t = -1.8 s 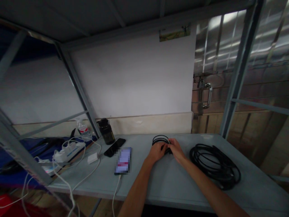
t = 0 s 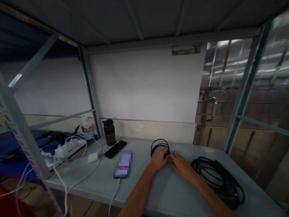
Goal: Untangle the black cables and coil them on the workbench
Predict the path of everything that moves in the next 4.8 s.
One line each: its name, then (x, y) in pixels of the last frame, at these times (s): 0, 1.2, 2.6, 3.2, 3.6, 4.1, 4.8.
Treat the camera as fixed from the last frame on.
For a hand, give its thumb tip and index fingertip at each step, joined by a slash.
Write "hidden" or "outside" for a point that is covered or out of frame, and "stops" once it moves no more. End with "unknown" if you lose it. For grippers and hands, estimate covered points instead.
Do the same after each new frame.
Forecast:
small coiled black cable: (160, 148) (163, 148) (164, 150) (164, 151) (163, 151) stops
left hand: (168, 156)/(169, 156) (170, 158)/(168, 160) (171, 162)/(170, 163) (169, 162)/(171, 158) (166, 152)/(170, 152) (168, 148)/(168, 155) (168, 147)/(168, 155)
right hand: (173, 163)/(169, 158) (174, 157)/(172, 152) (171, 153)/(173, 153) (170, 157)/(171, 155) (170, 160)/(170, 159) (170, 161)/(167, 157) (168, 165)/(165, 162)

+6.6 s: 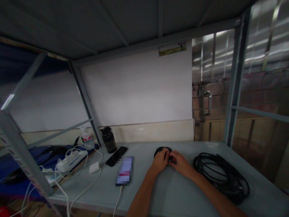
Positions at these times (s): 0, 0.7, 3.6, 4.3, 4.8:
small coiled black cable: (163, 154) (163, 154) (165, 156) (166, 160) (166, 160)
black cable with plugs: hidden hidden (214, 98) (177, 128) (175, 147)
right hand: (170, 164)/(168, 158) (170, 164)/(168, 159) (199, 86)/(196, 91) (168, 126)/(168, 126) (170, 152)/(168, 150)

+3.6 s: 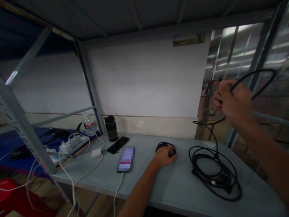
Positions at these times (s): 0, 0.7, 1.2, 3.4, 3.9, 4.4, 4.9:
small coiled black cable: (166, 150) (168, 154) (168, 154) (168, 150) (173, 149) stops
black cable with plugs: (235, 96) (184, 124) (178, 142) (241, 74) (213, 87) (221, 82) (225, 83)
long loosely looped black cable: (214, 171) (214, 171) (214, 171) (214, 171) (214, 171) (226, 179) (213, 167)
left hand: (176, 157)/(174, 150) (166, 139)/(167, 138) (167, 138)/(169, 141) (177, 152)/(174, 154) (221, 196)/(213, 168) (256, 201)/(257, 199) (196, 143)/(194, 148)
right hand: (220, 82)/(214, 87) (176, 121)/(175, 121) (171, 146)/(169, 145) (268, 52)/(247, 73) (225, 79)/(214, 91) (238, 77)/(224, 93) (238, 83)/(224, 98)

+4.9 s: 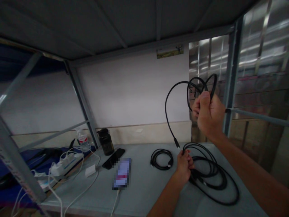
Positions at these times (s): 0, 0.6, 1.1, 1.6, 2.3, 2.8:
black cable with plugs: (196, 92) (195, 100) (183, 123) (179, 129) (166, 147) (165, 154)
left hand: (189, 147)/(189, 152) (207, 174)/(212, 170) (213, 187)/(210, 181) (170, 145)/(170, 143) (170, 152)/(168, 157) (168, 150)/(166, 158)
right hand: (204, 92)/(199, 105) (200, 101)/(198, 112) (187, 123)/(185, 132) (187, 131)/(184, 140) (166, 161)/(164, 150) (166, 157)/(164, 154)

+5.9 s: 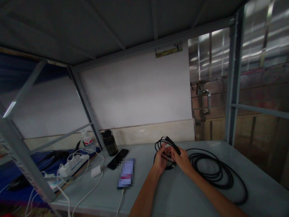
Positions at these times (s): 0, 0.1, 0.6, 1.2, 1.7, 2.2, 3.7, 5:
black cable with plugs: (166, 148) (168, 147) (171, 144) (174, 142) (176, 142) (167, 151) (166, 150) (171, 143)
right hand: (171, 147)/(172, 155) (173, 146)/(174, 154) (177, 142)/(176, 150) (181, 138)/(179, 145) (184, 137)/(182, 144) (173, 143)/(173, 151) (175, 142)/(175, 149) (181, 139)/(181, 147)

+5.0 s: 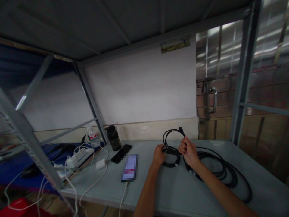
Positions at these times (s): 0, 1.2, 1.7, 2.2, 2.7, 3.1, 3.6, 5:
black cable with plugs: (174, 140) (167, 146) (166, 146) (165, 146) (166, 145) (167, 145) (156, 153) (166, 149)
left hand: (165, 155)/(166, 148) (156, 141)/(159, 142) (154, 139)/(157, 143) (157, 139)/(158, 143) (155, 136)/(159, 139) (164, 143)/(160, 138) (159, 139)/(161, 140) (161, 144)/(160, 141)
right hand: (185, 136)/(184, 144) (173, 143)/(172, 148) (172, 145)/(174, 140) (172, 145)/(173, 141) (172, 145)/(173, 141) (174, 143)/(176, 138) (165, 164)/(157, 157) (173, 147)/(172, 145)

